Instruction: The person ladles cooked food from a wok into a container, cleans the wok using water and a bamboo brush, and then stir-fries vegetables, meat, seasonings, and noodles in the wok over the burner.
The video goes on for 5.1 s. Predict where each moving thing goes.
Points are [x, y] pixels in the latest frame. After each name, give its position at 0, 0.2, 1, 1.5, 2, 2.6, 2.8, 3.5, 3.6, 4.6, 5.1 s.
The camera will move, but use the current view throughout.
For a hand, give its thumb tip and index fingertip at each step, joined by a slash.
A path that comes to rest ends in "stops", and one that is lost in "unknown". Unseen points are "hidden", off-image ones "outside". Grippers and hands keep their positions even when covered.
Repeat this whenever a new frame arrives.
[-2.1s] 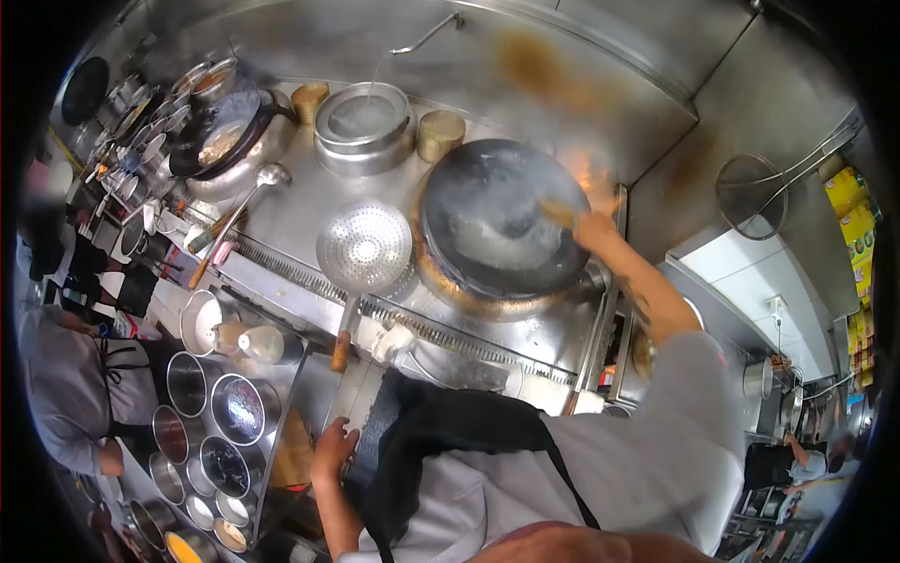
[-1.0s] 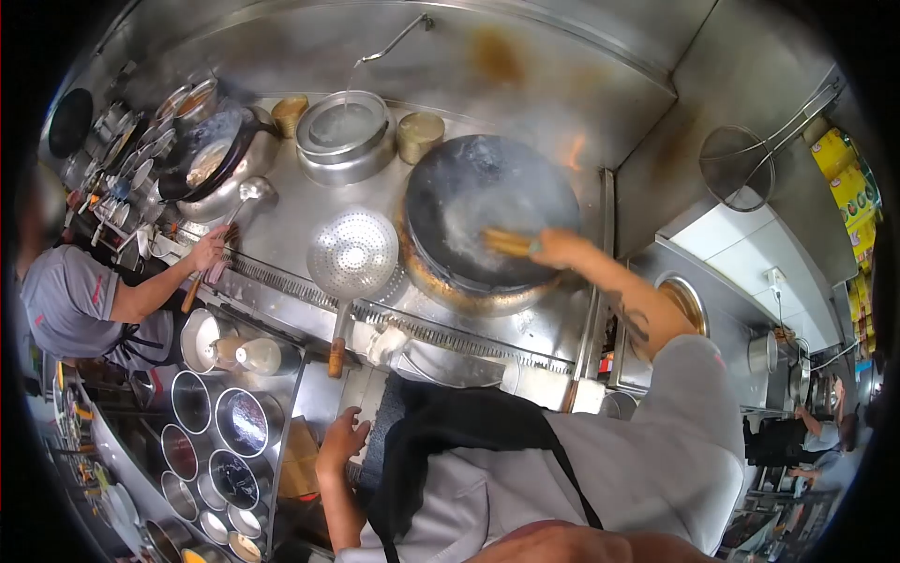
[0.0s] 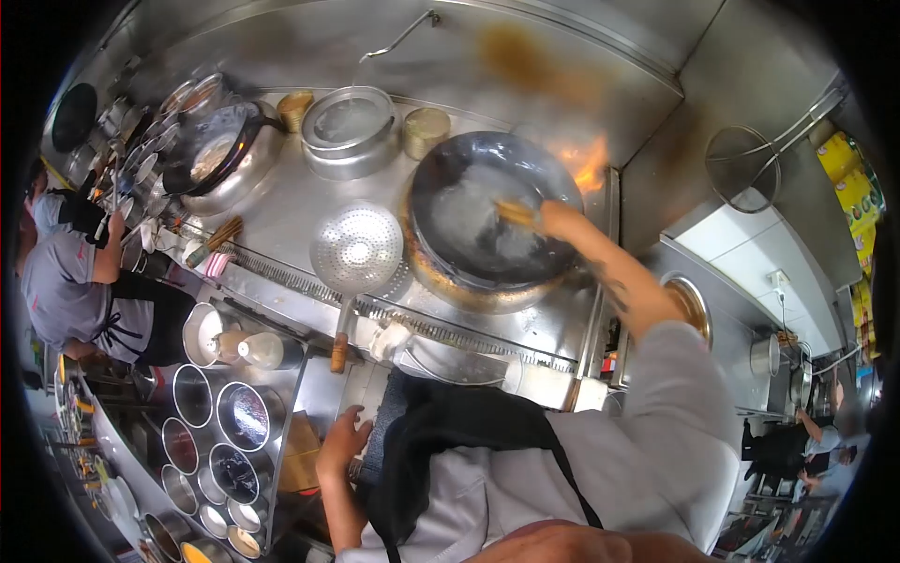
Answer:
bamboo wok brush: [520, 215] [510, 248] [460, 226] [572, 248] [512, 235] [508, 249] [523, 210] [493, 177] [470, 187] [560, 222] [494, 250]
small white cloth: [390, 339] [390, 339] [390, 339] [390, 339] [390, 339] [390, 339] [390, 339] [390, 339] [390, 339] [394, 329] [371, 378]
left hand: [370, 425]/[359, 410] [369, 417]/[360, 404] [372, 438]/[364, 425] [368, 422]/[361, 409] [359, 442]/[350, 428] [366, 435]/[358, 420] [373, 423]/[366, 407] [376, 418]/[368, 400] [381, 420]/[372, 402] [400, 337]/[386, 319] [379, 381]/[376, 365]
right hand: [533, 229]/[541, 224] [529, 260]/[535, 254] [480, 245]/[485, 240] [593, 259]/[598, 254] [529, 252]/[536, 244] [527, 263]/[531, 257] [526, 235]/[532, 230] [506, 202]/[514, 199] [482, 214]/[492, 211] [576, 239]/[581, 233] [519, 273]/[518, 264]

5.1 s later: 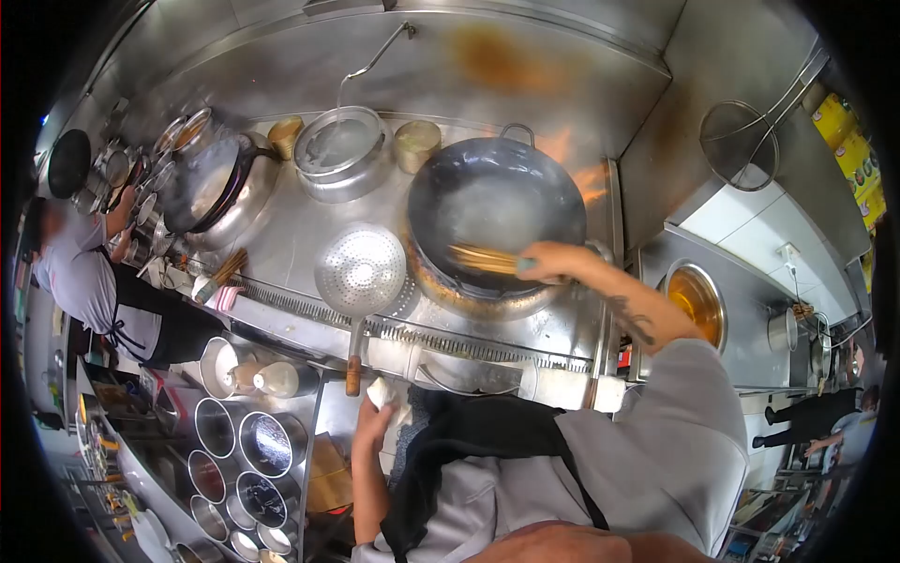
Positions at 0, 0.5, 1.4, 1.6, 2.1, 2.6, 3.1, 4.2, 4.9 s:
black wok: [496, 214] [496, 214] [496, 214] [498, 217] [496, 221] [489, 229] [506, 227] [546, 221] [495, 225]
bamboo wok brush: [495, 260] [563, 208] [616, 234] [575, 345] [625, 331] [619, 306] [550, 292] [557, 238] [692, 160]
small white cloth: [385, 398] [365, 406] [462, 310] [475, 297] [452, 295] [437, 304] [462, 292] [537, 262] [445, 299]
left hand: [393, 401]/[389, 386] [377, 411]/[370, 386] [439, 286]/[467, 293] [463, 275]/[475, 278] [467, 292]/[467, 290] [459, 309]/[451, 301] [484, 297]/[476, 291] [561, 283]/[527, 241] [466, 295]/[465, 294]
right hand: [522, 281]/[521, 271] [576, 213]/[583, 202] [626, 280]/[637, 266] [582, 354]/[567, 360] [632, 353]/[619, 356] [631, 332]/[613, 335] [566, 328]/[546, 324] [557, 282]/[552, 283] [687, 206]/[689, 196]

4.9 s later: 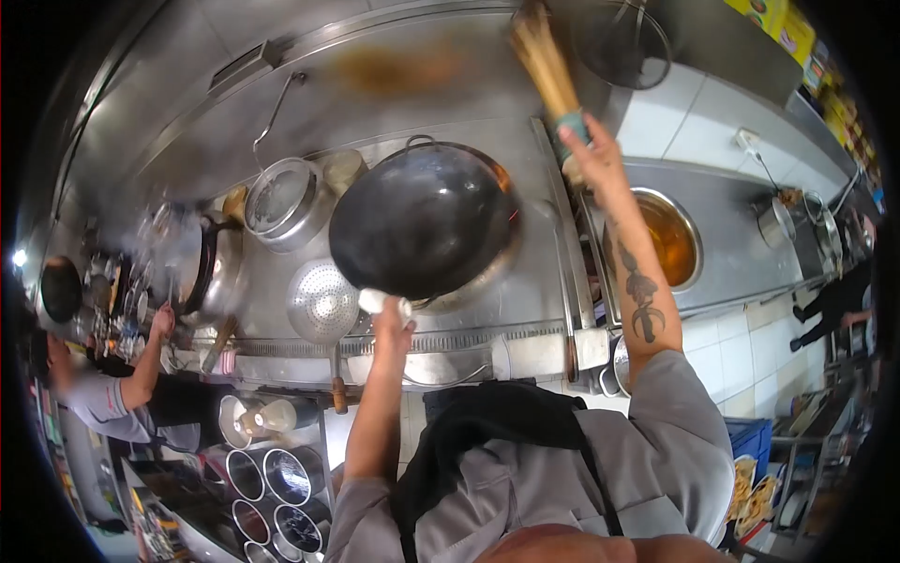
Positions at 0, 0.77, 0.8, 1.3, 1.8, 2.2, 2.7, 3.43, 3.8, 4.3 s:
bamboo wok brush: [551, 82] [441, 125] [444, 117] [400, 246] [403, 247] [405, 248] [381, 244] [482, 115] [473, 181] [422, 257]
small white cloth: [381, 303] [399, 286] [400, 285] [370, 282] [464, 111] [270, 224] [332, 400] [308, 409] [310, 410] [316, 405]
left hand: [397, 294]/[398, 293] [411, 281]/[408, 279] [412, 282]/[409, 280] [375, 303]/[375, 274] [372, 210]/[373, 192] [279, 239]/[301, 227] [322, 392]/[332, 383] [297, 406]/[312, 393] [301, 407]/[313, 394] [308, 402]/[317, 390]
right hand: [561, 129]/[569, 118] [435, 127]/[430, 138] [436, 123]/[433, 134] [409, 267]/[406, 263] [394, 248]/[396, 240] [394, 252]/[399, 241] [393, 250]/[397, 245] [460, 158]/[470, 151] [469, 196]/[476, 186] [432, 255]/[427, 244]

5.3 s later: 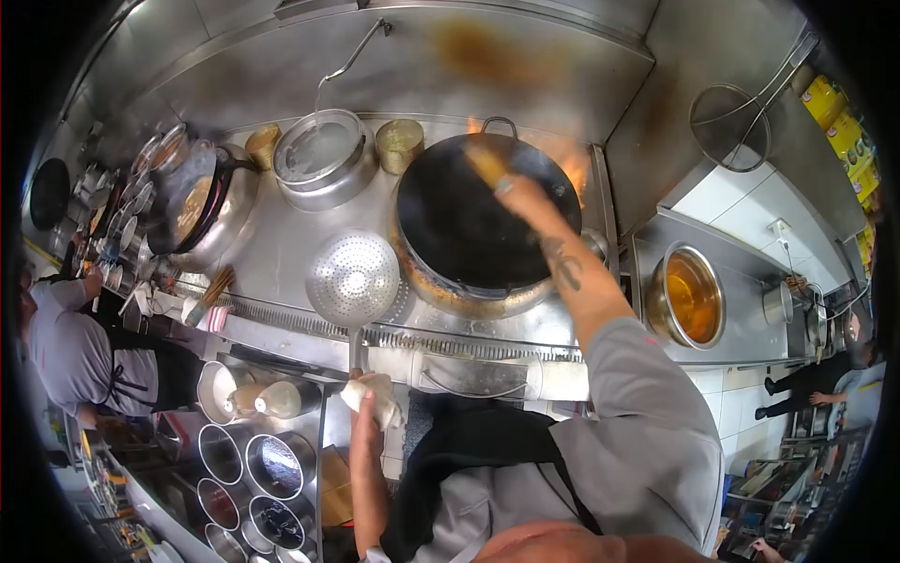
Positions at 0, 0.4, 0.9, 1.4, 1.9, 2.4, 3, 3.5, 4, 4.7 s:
bamboo wok brush: [491, 169] [630, 167] [580, 306] [569, 331] [570, 339] stops
small white cloth: [373, 397] [390, 364] [403, 356] [403, 360] [400, 367] stops
light grey towel: [474, 376] [474, 376] [474, 376] [474, 376] [474, 376] [474, 376] [474, 376] [470, 393] [499, 425] [489, 437]
left hand: [369, 395]/[365, 378] [405, 375]/[392, 357] [413, 373]/[395, 345] [420, 379]/[403, 352] [545, 424]/[540, 405] [543, 423]/[536, 397] [470, 403]/[466, 404] [447, 416]/[435, 406] [452, 431]/[483, 439] [460, 473]/[471, 470]
right hand: [496, 195]/[504, 190] [630, 196]/[642, 180] [586, 335]/[597, 323] [577, 384]/[579, 372] [615, 487]/[603, 472] [634, 493]/[627, 486] [623, 487]/[619, 482] [559, 461]/[560, 460] [481, 442]/[483, 453] [568, 491]/[572, 488]

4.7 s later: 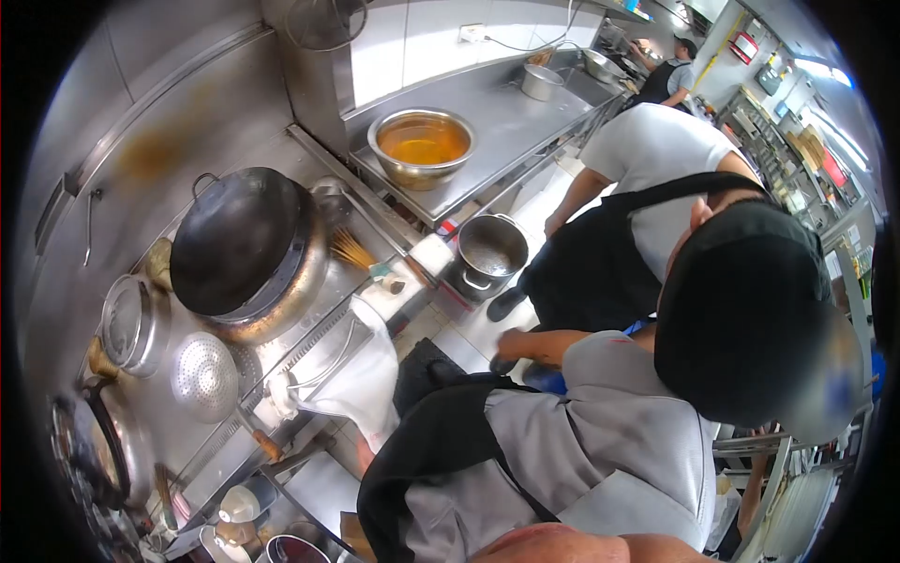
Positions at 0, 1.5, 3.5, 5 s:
light grey towel: [359, 380] [348, 375] [339, 368] [339, 368]
long steel ladle with wooden handle: [371, 225] hidden hidden [371, 203]
left hand: [370, 426]/[381, 417] [367, 394]/[369, 385] [539, 463]/[544, 462] [344, 453]/[347, 453]
right hand: [504, 359]/[506, 354] [384, 403]/[379, 394] [410, 352]/[409, 343] [396, 238]/[399, 239]

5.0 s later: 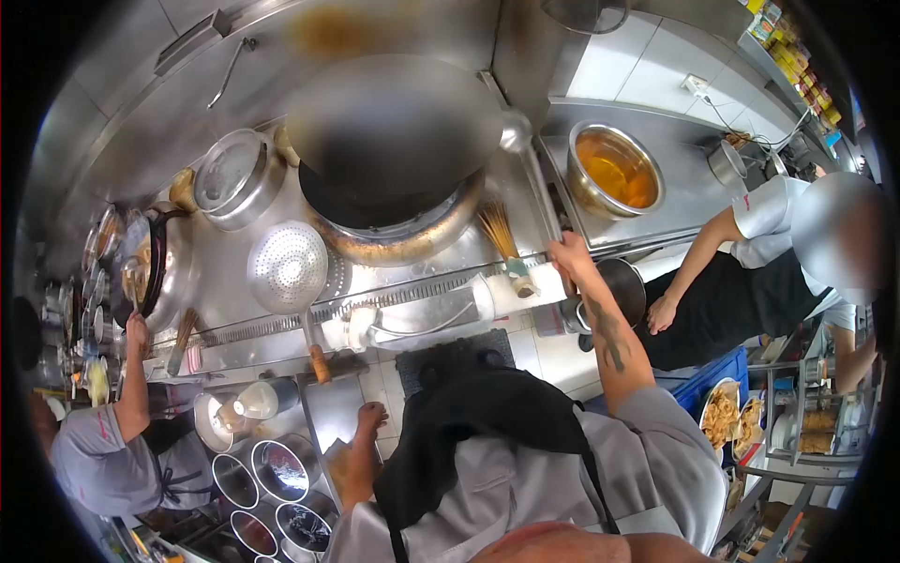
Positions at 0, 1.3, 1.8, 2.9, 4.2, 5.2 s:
long steel ladle with wooden handle: [543, 194] [671, 213] [548, 176] [452, 180] [433, 190] [451, 226]
left hand: [382, 403]/[384, 403] [519, 348]/[509, 321] [505, 346]/[499, 336] outside outside outside
right hand: [553, 247]/[555, 249] [702, 268]/[686, 257] [607, 223]/[583, 215] [495, 205]/[488, 193] [456, 205]/[466, 212] [474, 233]/[482, 242]

